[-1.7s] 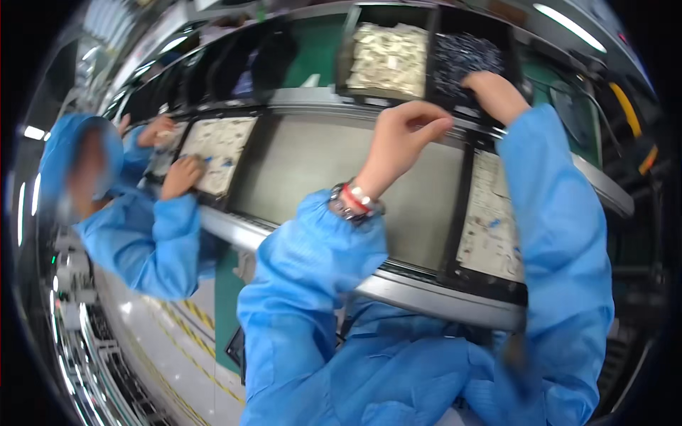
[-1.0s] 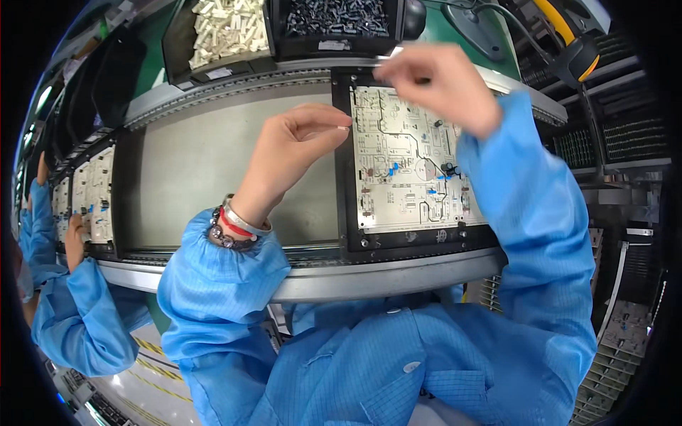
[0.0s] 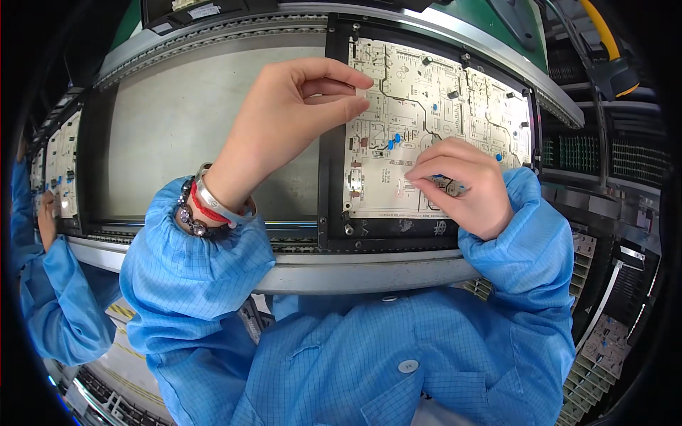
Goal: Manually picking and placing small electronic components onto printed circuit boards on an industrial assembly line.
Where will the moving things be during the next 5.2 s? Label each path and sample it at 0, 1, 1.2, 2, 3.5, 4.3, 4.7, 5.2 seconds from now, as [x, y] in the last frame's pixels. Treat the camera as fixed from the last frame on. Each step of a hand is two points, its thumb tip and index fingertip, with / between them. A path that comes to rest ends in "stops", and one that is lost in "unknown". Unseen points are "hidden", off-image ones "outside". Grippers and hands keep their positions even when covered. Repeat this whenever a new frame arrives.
small white connector: hidden hidden hidden hidden [364, 17] [510, 127] [500, 130] [490, 133]
left hand: [358, 106]/[367, 84] [444, 137]/[466, 107] [442, 139]/[464, 105] [424, 131]/[434, 126] [340, 9]/[363, 3] [512, 132]/[509, 114] [495, 151]/[514, 119] [486, 144]/[506, 125]
right hand: [422, 182]/[418, 176] outside outside outside [476, 193]/[477, 188] [465, 197]/[459, 187] [541, 206]/[546, 183] [568, 225]/[573, 208]

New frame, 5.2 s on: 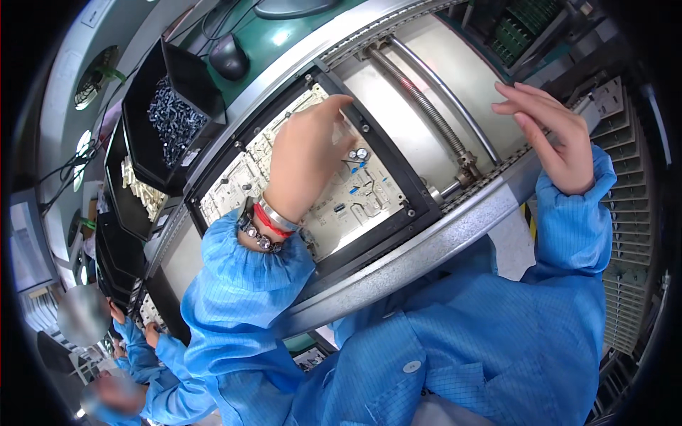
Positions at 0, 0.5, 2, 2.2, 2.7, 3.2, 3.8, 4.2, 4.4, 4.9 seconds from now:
white printed circuit board: hidden hidden [509, 30] outside outside outside outside outside outside outside
black board carrier tray: hidden hidden [269, 387] [269, 387] [269, 387] [269, 387] [269, 387] [269, 387] [328, 361] [304, 383]
left hand: [350, 139]/[348, 102] [323, 142]/[339, 116] [136, 364]/[113, 359] [177, 394]/[161, 391] [159, 411]/[152, 413] outside outside [266, 391]/[258, 390] [341, 398]/[346, 404] outside/[320, 423]

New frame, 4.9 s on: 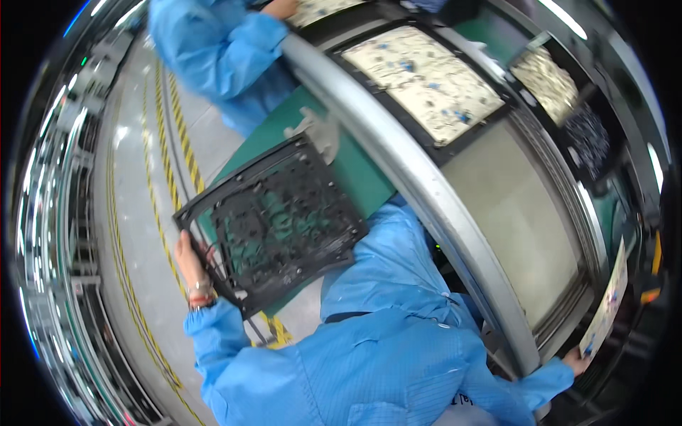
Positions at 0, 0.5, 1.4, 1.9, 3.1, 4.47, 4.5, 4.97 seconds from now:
white printed circuit board: [606, 301] [598, 317] [529, 280] [535, 266] [549, 260] [546, 251] stops
black board carrier tray: [274, 224] [373, 177] [533, 269] [527, 260] [546, 260] [570, 257] stops
left hand: [182, 231]/[190, 237] [179, 161]/[200, 167] [513, 154]/[510, 175] [512, 191]/[508, 176] [539, 187]/[532, 177] [497, 248]/[518, 233] stops
right hand: [587, 355]/[590, 349] [570, 369]/[572, 359] [575, 339]/[569, 327] [568, 323]/[562, 311] [568, 306]/[573, 301] [545, 315]/[556, 297] [535, 313]/[546, 296] [529, 306]/[535, 295]

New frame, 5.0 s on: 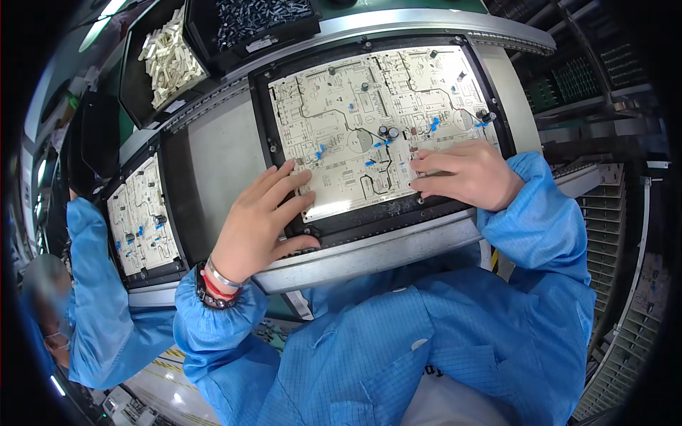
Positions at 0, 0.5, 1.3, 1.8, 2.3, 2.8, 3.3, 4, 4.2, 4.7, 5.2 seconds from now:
left hand: [313, 242]/[308, 199] [306, 221]/[312, 200] [265, 99]/[280, 75] [270, 98]/[281, 75] [275, 105]/[289, 86] [287, 129]/[299, 104] [284, 127]/[290, 95] [273, 72]/[271, 63] [201, 57]/[204, 54] [220, 66]/[220, 62] [220, 62]/[219, 61]
right hand: [435, 198]/[424, 186] [463, 177]/[448, 147] [501, 186]/[494, 165] [490, 106]/[476, 91] [368, 58]/[357, 49] [456, 48]/[454, 41] [453, 38]/[456, 36] [325, 9]/[327, 12] [320, 7]/[320, 10] [319, 12]/[317, 10] outside

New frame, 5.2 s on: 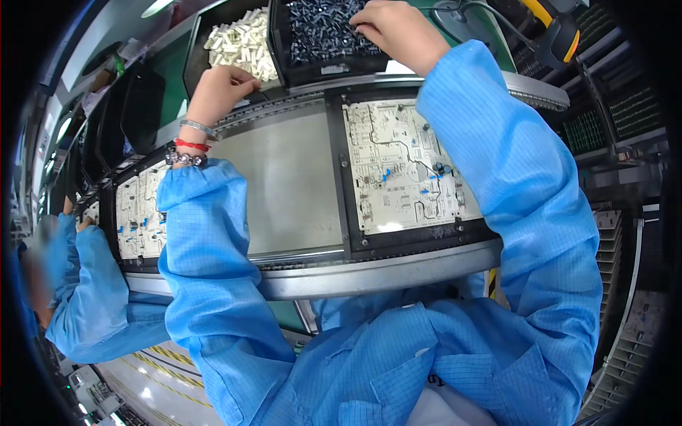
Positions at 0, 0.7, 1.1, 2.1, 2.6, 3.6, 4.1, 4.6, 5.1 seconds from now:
small black capacitor: [353, 26] [396, 196] [409, 198] stops
small white connector: [257, 85] [296, 85] [372, 114] hidden hidden hidden hidden hidden hidden
small black capacitor: hidden hidden hidden hidden hidden [432, 9] [475, 180] [472, 190] [470, 189]
small white connector: hidden hidden hidden hidden hidden hidden [353, 107] [406, 121] [464, 112]
left hand: [251, 83]/[251, 81] [277, 87]/[284, 78] [358, 112]/[365, 106] [417, 162]/[418, 141] [424, 160]/[421, 151] [245, 48]/[241, 45] [337, 102]/[349, 87] [390, 120]/[403, 110] [460, 121]/[458, 105]
right hand: [362, 30]/[357, 22] [407, 201]/[401, 196] [427, 181]/[414, 161] [344, 5]/[343, 3] [351, 51]/[349, 50] [434, 17]/[428, 14] [476, 186]/[469, 179] [473, 195]/[469, 190] [468, 197]/[466, 191]

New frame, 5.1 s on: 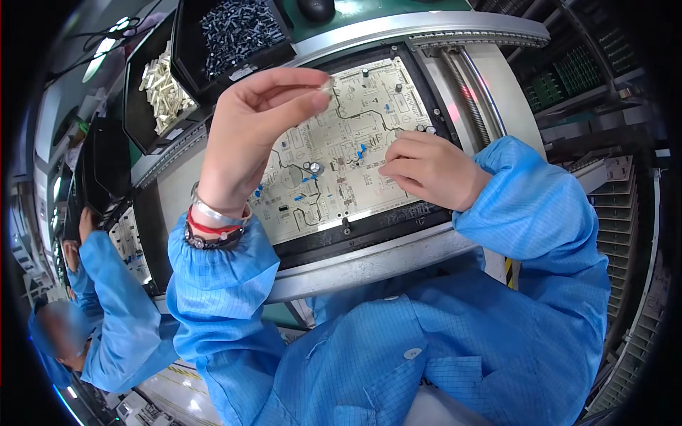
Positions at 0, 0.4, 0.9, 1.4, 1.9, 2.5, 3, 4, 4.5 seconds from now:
small white connector: [326, 85] [401, 87] [400, 100] hidden hidden hidden hidden hidden hidden
left hand: [317, 101]/[322, 78] [407, 104]/[409, 75] [405, 121]/[411, 84] [404, 115]/[414, 90] [415, 114]/[417, 107] [222, 349]/[187, 312] outside outside [313, 417]/[266, 420]
right hand: [395, 178]/[388, 172] [449, 106]/[431, 83] [487, 66]/[472, 49] [470, 72]/[458, 61] [436, 101]/[453, 133] [363, 100]/[418, 130] [145, 193]/[179, 165] [95, 195]/[124, 183] [84, 267]/[129, 254]

